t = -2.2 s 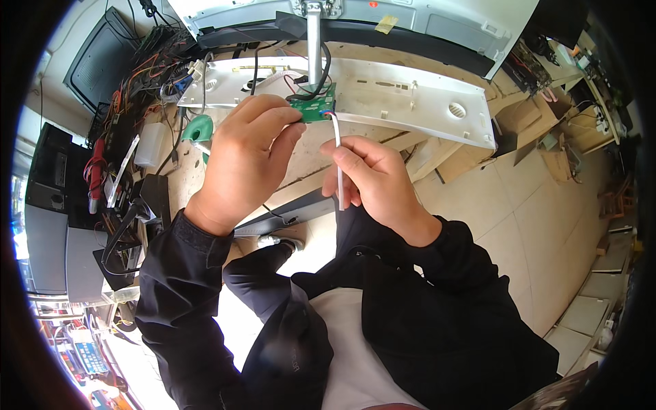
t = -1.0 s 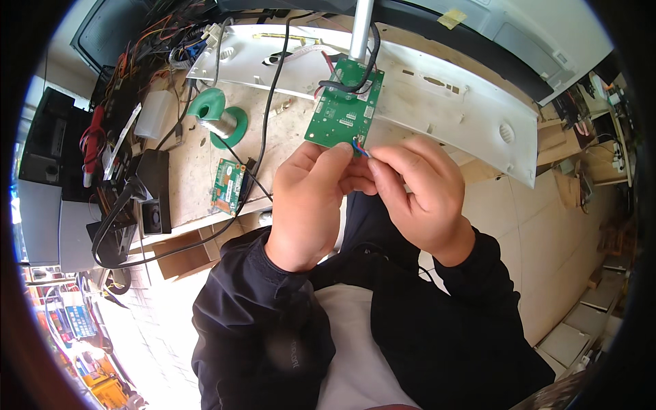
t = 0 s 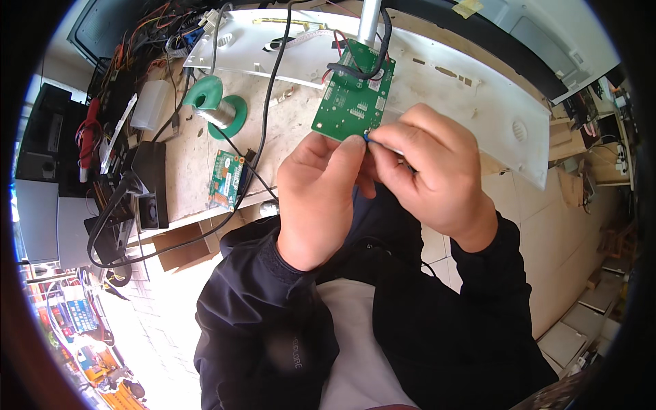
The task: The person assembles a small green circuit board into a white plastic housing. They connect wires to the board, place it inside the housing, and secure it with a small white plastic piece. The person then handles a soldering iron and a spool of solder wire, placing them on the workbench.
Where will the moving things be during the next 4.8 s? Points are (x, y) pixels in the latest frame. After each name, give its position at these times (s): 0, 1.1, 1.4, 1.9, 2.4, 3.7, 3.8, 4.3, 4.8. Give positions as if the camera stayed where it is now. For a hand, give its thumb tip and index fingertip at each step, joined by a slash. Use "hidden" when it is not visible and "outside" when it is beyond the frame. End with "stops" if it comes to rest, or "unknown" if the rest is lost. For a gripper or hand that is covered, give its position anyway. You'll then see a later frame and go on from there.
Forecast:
green circuit board: (354, 96) (363, 68) (354, 107) (357, 97) (360, 94) (393, 108) (394, 111) (403, 101) (394, 100)
short white cable with red and blue wires: (370, 139) (394, 94) (372, 72) (390, 77) (379, 78) (403, 93) (406, 93) (410, 89) (403, 82)
left hand: (353, 138)/(360, 143) (350, 120)/(373, 112) (329, 106)/(339, 99) (341, 90)/(366, 79) (355, 78)/(372, 71) (387, 86)/(398, 83) (389, 93)/(401, 90) (396, 80)/(402, 73) (384, 74)/(390, 62)
right hand: (379, 144)/(383, 135) (391, 100)/(396, 82) (377, 73)/(372, 61) (404, 90)/(394, 65) (395, 95)/(388, 81) (415, 99)/(419, 95) (418, 101)/(422, 97) (420, 100)/(419, 86) (406, 98)/(407, 84)

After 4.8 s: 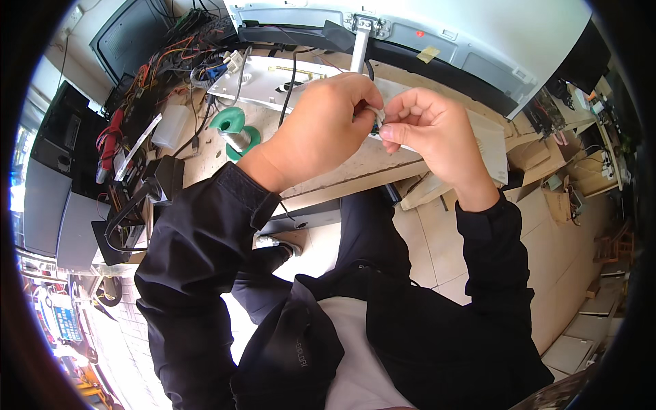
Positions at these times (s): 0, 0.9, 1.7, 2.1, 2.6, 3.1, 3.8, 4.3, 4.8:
green circuit board: (374, 129) (371, 123) (358, 120) (367, 120) (380, 97) hidden hidden hidden hidden
short white cable with red and blue wires: (380, 116) (379, 132) (382, 134) (389, 139) hidden hidden hidden hidden hidden
left hand: (367, 111)/(371, 102) (366, 131)/(370, 119) (381, 152)/(379, 114) (384, 153)/(381, 101) (412, 147)/(403, 129) (413, 135)/(404, 121) (420, 137)/(414, 124) unknown
right hand: (383, 127)/(383, 117) (389, 143)/(380, 121) (387, 125)/(382, 119) (388, 123)/(397, 130) (429, 106)/(431, 115) (437, 93)/(432, 90) (442, 88)/(436, 80) unknown

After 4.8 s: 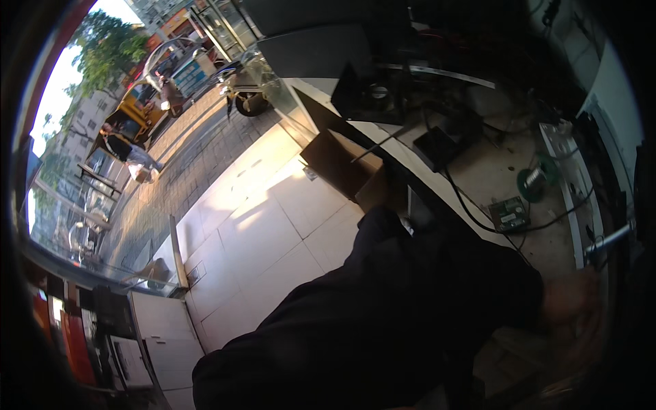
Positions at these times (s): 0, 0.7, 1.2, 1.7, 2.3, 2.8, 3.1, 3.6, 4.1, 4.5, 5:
short white cable with red and blue wires: hidden (582, 301) (580, 302) (577, 301) (574, 299) (570, 300) (568, 299) (564, 295) (563, 299) (561, 294) (557, 303)
left hand: (582, 315)/(586, 310) (567, 301)/(589, 298) (569, 295)/(589, 296) (571, 291)/(590, 295) (567, 296)/(586, 298) (568, 290)/(581, 298) (567, 289)/(578, 298) (560, 298)/(573, 304) (559, 300)/(571, 305) (558, 298)/(568, 302) (557, 294)/(567, 299)
right hand: (596, 318)/(604, 309) (573, 303)/(588, 286) (571, 304)/(586, 292) (569, 305)/(579, 296) (569, 308)/(576, 291) (568, 308)/(572, 288) (565, 303)/(568, 287) (560, 300)/(562, 289) (561, 301)/(561, 292) (555, 301)/(557, 299) (549, 310)/(550, 309)

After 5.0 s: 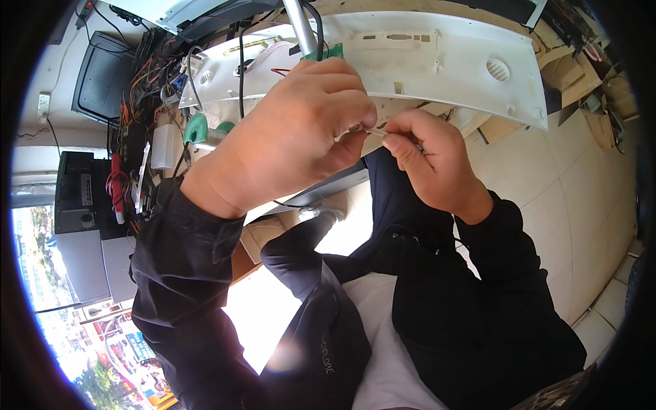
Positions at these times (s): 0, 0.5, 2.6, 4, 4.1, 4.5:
green circuit board: (326, 54) (333, 50) (325, 57) (344, 89) (345, 91) (339, 93)
short white cable with red and blue wires: (374, 131) (357, 118) (376, 132) (395, 113) (396, 115) (391, 127)
left hand: (353, 135)/(361, 125) (358, 135)/(362, 114) (343, 145)/(358, 119) (348, 140)/(334, 120) (348, 143)/(334, 125) (355, 148)/(354, 119)
right hand: (387, 142)/(388, 137) (370, 127)/(366, 122) (376, 146)/(376, 137) (379, 130)/(379, 100) (381, 132)/(382, 101) (376, 139)/(377, 108)

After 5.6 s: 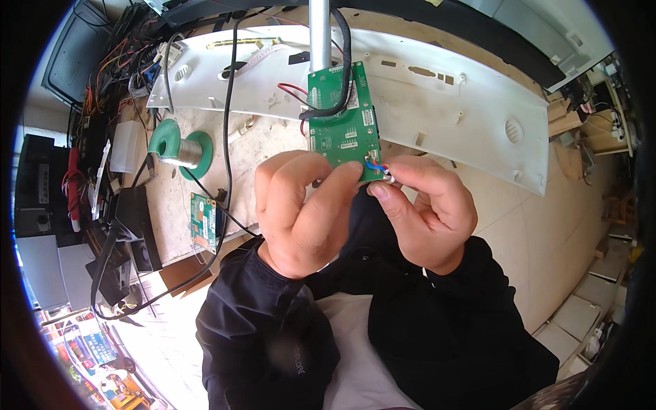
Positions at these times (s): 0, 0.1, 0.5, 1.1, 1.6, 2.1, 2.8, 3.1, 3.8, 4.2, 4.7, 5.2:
green circuit board: (344, 125) (344, 124) (344, 122) (344, 120) (348, 118) (354, 115) (377, 104) (397, 81) (406, 54) (404, 56) (402, 71) (394, 62)
short white cable with red and blue wires: (387, 175) (386, 174) (384, 172) (387, 175) (389, 173) (391, 148) (422, 109) (454, 67) (454, 44) (453, 45) (446, 66) hidden
long white plastic housing: (371, 85) (371, 85) (371, 85) (371, 85) (371, 85) (371, 85) (371, 85) (371, 85) (347, 81) stops
left hand: (345, 185)/(360, 159) (343, 187)/(363, 161) (340, 190)/(373, 160) (343, 179)/(368, 158) (344, 180)/(368, 154) (357, 169)/(365, 150) (403, 179)/(412, 162) (428, 184)/(445, 167) (409, 103)/(426, 99) (408, 110)/(425, 102) stops
right hand: (372, 186)/(389, 167) (370, 186)/(389, 168) (369, 187)/(389, 168) (374, 182)/(386, 157) (376, 182)/(388, 152) (384, 170)/(398, 143) (439, 122)/(418, 92) (457, 80)/(443, 58) (458, 51)/(444, 37) (463, 52)/(448, 37) (460, 69)/(447, 52) (451, 68)/(443, 54)

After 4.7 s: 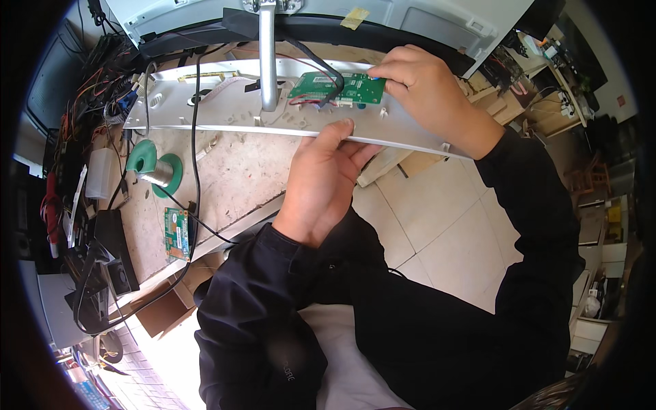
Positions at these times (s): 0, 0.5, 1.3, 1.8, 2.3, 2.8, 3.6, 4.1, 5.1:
green circuit board: (337, 88) (330, 82) (334, 85) (328, 96) (331, 97) (338, 96) (337, 103) (341, 102) (337, 110)
short white cable with red and blue wires: (373, 78) hidden hidden hidden hidden (371, 85) (372, 89) (372, 90) (361, 95)
long white plastic housing: (291, 106) (292, 104) (293, 105) (292, 106) (314, 105) (314, 105) (314, 105) (358, 100) (360, 124)
left hand: (345, 117)/(357, 109) (345, 118)/(357, 110) (346, 118)/(355, 110) (335, 102)/(339, 99) (340, 122)/(327, 118) (319, 119)/(343, 85) (310, 129)/(352, 95) (317, 125)/(354, 89) (319, 137)/(354, 96)
right hand: (385, 78)/(373, 67) (379, 79)/(371, 69) (392, 86)/(374, 73) (385, 109)/(372, 82) (369, 118)/(377, 93) (383, 110)/(381, 87) (408, 99)/(389, 94) (459, 130)/(461, 110) (443, 160)/(430, 116)

